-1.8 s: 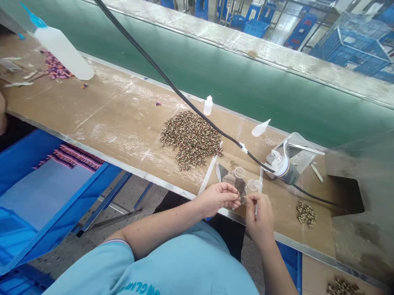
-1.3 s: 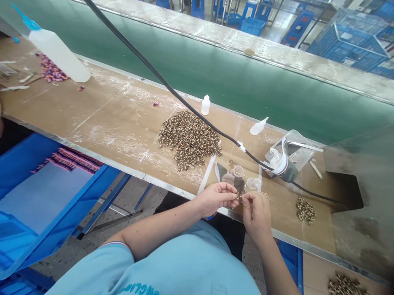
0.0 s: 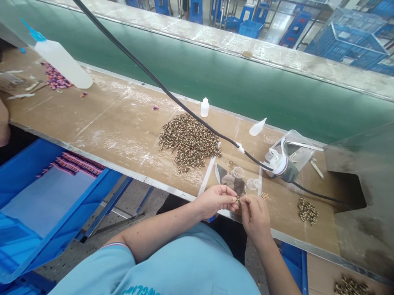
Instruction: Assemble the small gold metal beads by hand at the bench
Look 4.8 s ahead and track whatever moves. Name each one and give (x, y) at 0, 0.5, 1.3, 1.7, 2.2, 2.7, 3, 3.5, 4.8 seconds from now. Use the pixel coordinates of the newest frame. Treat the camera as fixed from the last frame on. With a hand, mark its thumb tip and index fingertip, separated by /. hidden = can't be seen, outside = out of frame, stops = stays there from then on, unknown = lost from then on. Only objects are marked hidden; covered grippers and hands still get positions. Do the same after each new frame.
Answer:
small gold metal bead: (238, 199) (238, 199) (239, 200) (235, 201) (235, 205) (236, 206) (228, 198) (221, 190) (218, 177)
left hand: (241, 200)/(235, 197) (240, 199)/(234, 196) (240, 200)/(233, 197) (236, 201)/(233, 200) (232, 204)/(235, 203) (234, 206)/(236, 207) (225, 200)/(227, 199) (218, 191)/(220, 190) (213, 179)/(218, 181)
right hand: (242, 201)/(239, 203) (242, 202)/(238, 202) (244, 205)/(241, 202) (236, 206)/(238, 205) (239, 208)/(238, 207) (241, 208)/(239, 207) (245, 207)/(245, 202) (243, 205)/(240, 198) (226, 184)/(219, 176)

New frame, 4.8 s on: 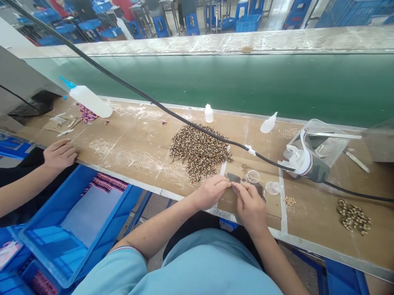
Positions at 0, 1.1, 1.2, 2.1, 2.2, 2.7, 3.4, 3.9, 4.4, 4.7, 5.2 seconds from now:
small gold metal bead: (231, 184) (230, 182) (229, 182) (230, 183) (230, 184) (227, 184) (226, 183) (228, 184) (236, 197) (238, 198) (243, 205)
left hand: (226, 187)/(232, 188) (226, 185)/(229, 187) (226, 184)/(229, 187) (225, 185)/(229, 189) (225, 185)/(229, 189) (226, 185)/(224, 184) (227, 184)/(223, 181) (227, 187)/(224, 182) (236, 198)/(233, 192) (241, 201)/(236, 197) (238, 209)/(242, 212)
right hand: (241, 191)/(232, 183) (243, 191)/(233, 182) (243, 191)/(232, 182) (242, 191)/(232, 183) (242, 191)/(231, 183) (242, 191)/(234, 182) (243, 191)/(235, 183) (238, 191)/(235, 184) (246, 203)/(240, 192) (245, 209)/(239, 196) (247, 209)/(245, 207)

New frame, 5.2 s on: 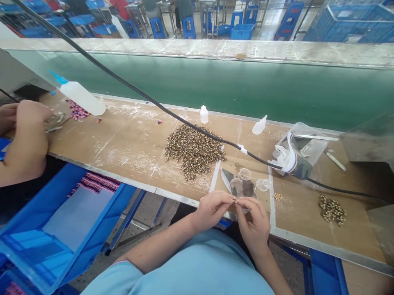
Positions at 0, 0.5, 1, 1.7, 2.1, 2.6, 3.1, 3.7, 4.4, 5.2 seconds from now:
small gold metal bead: (235, 201) (236, 205) (263, 204) hidden hidden hidden hidden hidden hidden hidden
tiny gold insert: hidden hidden hidden hidden hidden (273, 196) (271, 196) (242, 201) stops
left hand: (230, 204)/(234, 207) (230, 206)/(234, 209) (234, 206)/(240, 203) (235, 206)/(241, 206) (235, 207)/(242, 207) (236, 207)/(241, 207) (238, 205)/(241, 207) (245, 201)/(244, 203) (244, 204)/(245, 205) (242, 203)/(244, 205)
right hand: (239, 204)/(237, 202) (241, 209)/(237, 206) (268, 208)/(265, 207) (293, 208)/(292, 209) (280, 202)/(277, 202) (276, 198)/(272, 198) (273, 200)/(270, 199) (246, 205)/(241, 200) (245, 206)/(243, 204) (245, 205)/(242, 204)

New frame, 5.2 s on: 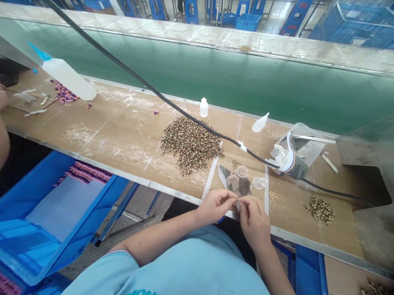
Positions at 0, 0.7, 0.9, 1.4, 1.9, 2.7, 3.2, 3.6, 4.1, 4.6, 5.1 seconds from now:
tiny gold insert: (238, 199) (238, 200) (240, 201) (239, 201) (243, 198) (244, 199) (268, 194) (267, 184) stops
small gold metal bead: hidden hidden hidden hidden hidden (184, 173) (218, 191) (239, 196) stops
left hand: (238, 200)/(240, 202) (234, 201)/(240, 202) (235, 201)/(240, 202) (235, 201)/(241, 201) (233, 202)/(238, 202) (182, 175)/(183, 177) (217, 192)/(217, 191) (244, 198)/(239, 196) stops
right hand: (241, 203)/(238, 201) (241, 206)/(238, 202) (241, 205)/(239, 202) (241, 204)/(239, 202) (247, 200)/(244, 200) (245, 201)/(245, 199) (271, 197)/(268, 198) (269, 184)/(269, 186) (269, 182)/(267, 185) (269, 184)/(267, 186) (272, 184)/(270, 187)

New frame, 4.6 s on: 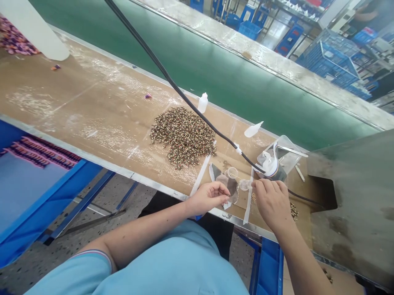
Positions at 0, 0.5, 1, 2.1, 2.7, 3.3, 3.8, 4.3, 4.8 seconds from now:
tiny gold insert: (251, 184) (254, 185) (259, 197) (232, 203) hidden hidden hidden hidden hidden
small gold metal bead: (229, 197) (229, 195) (230, 195) (231, 203) (231, 205) (231, 218) (238, 239) (240, 262) (235, 254)
left hand: (233, 199)/(228, 196) (233, 198)/(228, 195) (235, 199)/(228, 196) (234, 203)/(228, 199) (235, 205)/(227, 201) (238, 227)/(229, 215) (246, 259)/(236, 239) (251, 281)/(239, 260) (237, 267)/(229, 252)
right hand: (256, 186)/(253, 188) (259, 186)/(256, 189) (261, 198)/(257, 202) (236, 204)/(233, 206) (235, 204)/(231, 206) (232, 219)/(230, 217) (235, 242)/(234, 239) (239, 260)/(235, 258) (232, 258)/(230, 254)

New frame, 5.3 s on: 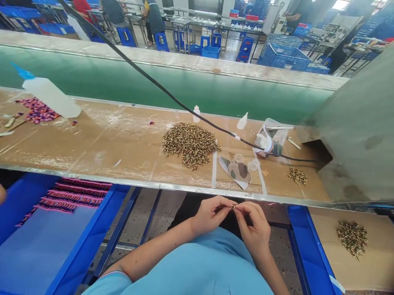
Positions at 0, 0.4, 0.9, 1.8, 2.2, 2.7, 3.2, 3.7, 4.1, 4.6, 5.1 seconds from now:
tiny gold insert: hidden hidden hidden hidden hidden hidden (266, 177) (248, 178) stops
left hand: (230, 209)/(234, 208) (224, 207)/(224, 210) (227, 203)/(231, 205) (248, 190)/(251, 194) (249, 189)/(250, 192) (247, 189)/(249, 192) (248, 189)/(249, 192) (253, 177)/(249, 181) stops
right hand: (238, 209)/(236, 210) (230, 210)/(228, 210) (235, 205)/(234, 206) (283, 180)/(281, 183) (270, 175)/(266, 178) (272, 177)/(268, 181) (268, 176)/(265, 180) (250, 178)/(248, 180) stops

